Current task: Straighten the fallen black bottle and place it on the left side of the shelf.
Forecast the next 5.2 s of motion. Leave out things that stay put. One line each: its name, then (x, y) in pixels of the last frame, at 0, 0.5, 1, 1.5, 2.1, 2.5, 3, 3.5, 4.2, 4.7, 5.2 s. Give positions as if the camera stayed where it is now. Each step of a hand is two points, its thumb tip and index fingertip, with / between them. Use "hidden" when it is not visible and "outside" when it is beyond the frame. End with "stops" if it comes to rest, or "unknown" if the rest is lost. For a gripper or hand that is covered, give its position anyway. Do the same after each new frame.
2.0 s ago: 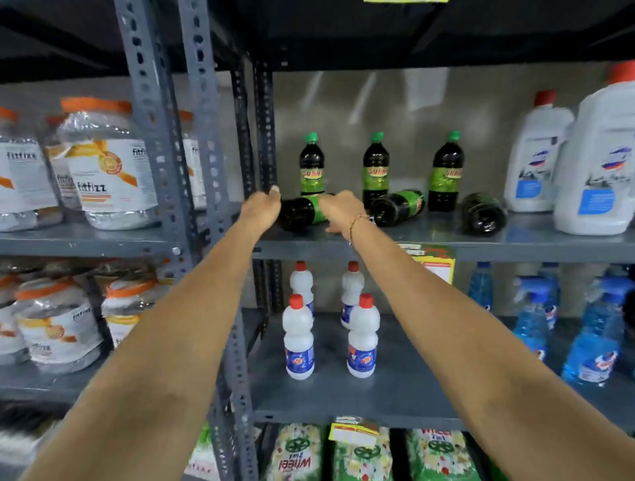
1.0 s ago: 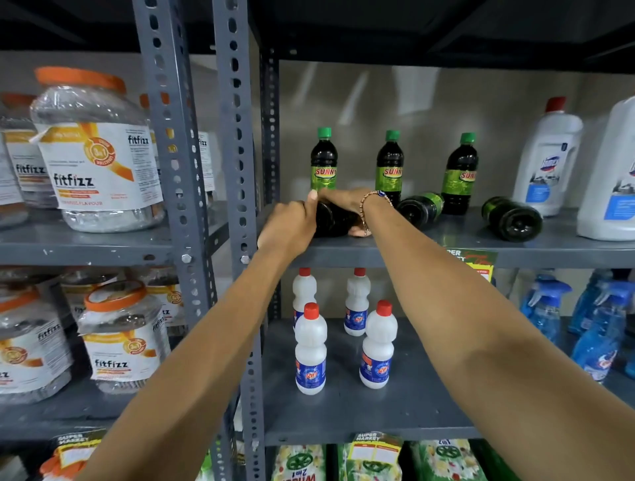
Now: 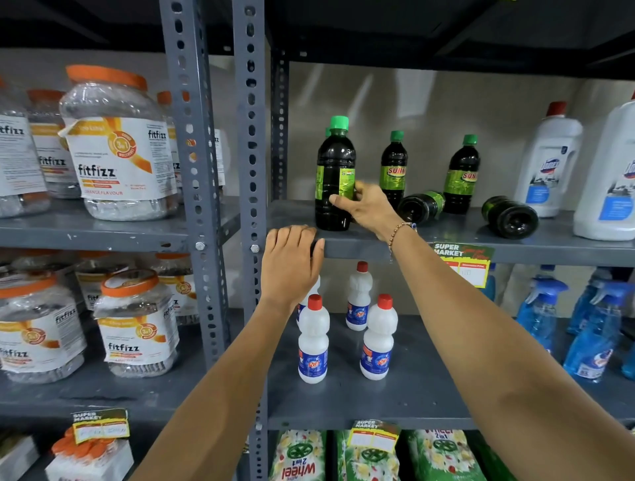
left hand: (316, 240)/(307, 236) (317, 240)/(308, 235) (317, 239)/(309, 234) (317, 240)/(309, 236) (317, 240)/(309, 236) (317, 240)/(310, 236) (317, 239)/(310, 235) (318, 234)/(312, 236) (335, 223)/(326, 204) (334, 228)/(321, 206) (336, 231)/(322, 208)
right hand: (330, 201)/(333, 195) (330, 205)/(337, 192) (327, 217)/(354, 188) (331, 221)/(350, 195) (331, 224)/(350, 194) (330, 225)/(349, 196) (323, 219)/(346, 195) (322, 220)/(343, 199) (337, 215)/(336, 203) stops

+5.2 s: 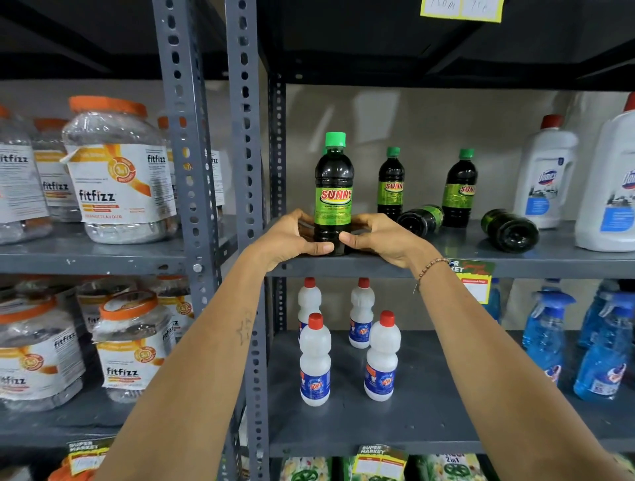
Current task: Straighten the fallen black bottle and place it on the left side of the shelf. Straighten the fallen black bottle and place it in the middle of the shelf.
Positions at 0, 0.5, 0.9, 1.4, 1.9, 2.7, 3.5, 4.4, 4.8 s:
black bottle with green cap and label: (421, 221) (421, 221) (421, 221) (421, 221) (419, 223) (442, 210) (427, 197) stops
left hand: (333, 249)/(319, 227) (334, 250)/(320, 225) (389, 232)/(382, 251) (396, 262)/(386, 249) (392, 260)/(384, 251) (395, 263)/(385, 252) (396, 264)/(384, 251) (395, 266)/(380, 255) (395, 267)/(381, 255)
right hand: (336, 238)/(333, 224) (338, 237)/(334, 223) (419, 201)/(423, 206) (440, 225)/(439, 228) (401, 205)/(420, 211) (427, 213)/(437, 217) (415, 225)/(428, 200) (414, 239)/(433, 210) (417, 235)/(443, 203)

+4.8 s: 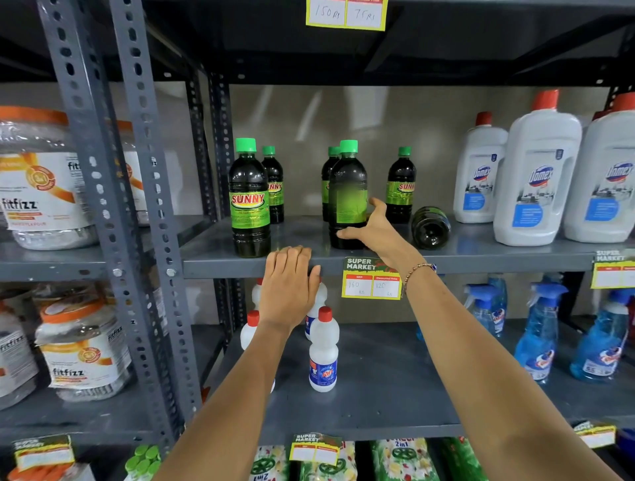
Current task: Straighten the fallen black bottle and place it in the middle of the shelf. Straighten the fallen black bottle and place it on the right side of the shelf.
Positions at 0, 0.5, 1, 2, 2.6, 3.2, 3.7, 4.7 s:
left hand: (312, 266)/(303, 255) (313, 265)/(303, 254) (313, 265)/(303, 254) (342, 226)/(319, 213) (345, 246)/(335, 225) (345, 248)/(334, 227) (332, 235)/(320, 230) (415, 258)/(396, 254)
right hand: (337, 235)/(369, 202) (333, 240)/(363, 206) (327, 237)/(360, 210) (352, 240)/(353, 221) (356, 245)/(356, 227) (355, 244)/(355, 226) (374, 248)/(371, 229) (432, 192)/(448, 215)

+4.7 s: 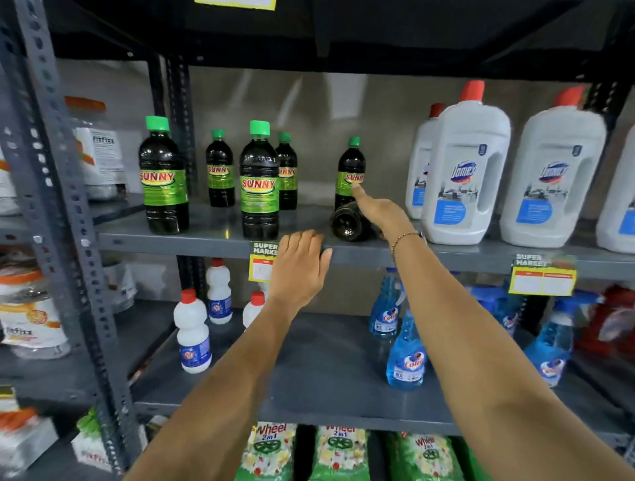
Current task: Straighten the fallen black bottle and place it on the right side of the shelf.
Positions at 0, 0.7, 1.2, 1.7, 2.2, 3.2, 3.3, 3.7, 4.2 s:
black bottle with green cap and label: (351, 220) (350, 206) (355, 186) stops
right hand: (351, 182)/(381, 207) (328, 205)/(362, 203) (328, 218)/(363, 199) (336, 213)/(377, 199) (346, 226)/(358, 205) (342, 229)/(371, 200) (339, 230)/(368, 200) (338, 234)/(365, 204) (337, 234)/(364, 203)

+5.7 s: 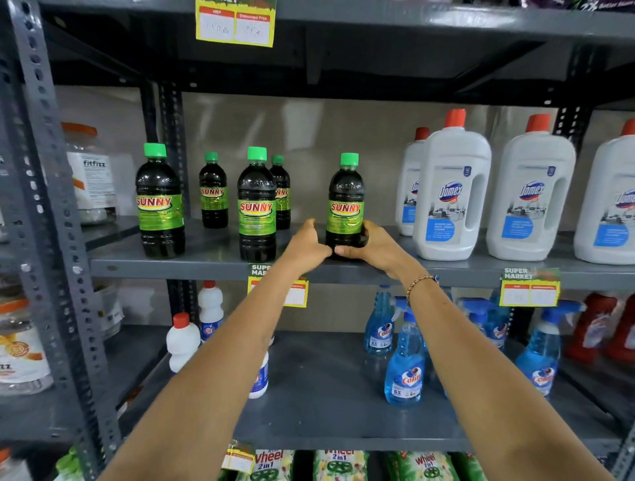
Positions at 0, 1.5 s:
left hand: (331, 250)/(315, 223) (347, 260)/(334, 231)
right hand: (333, 251)/(344, 227) (359, 255)/(353, 234)

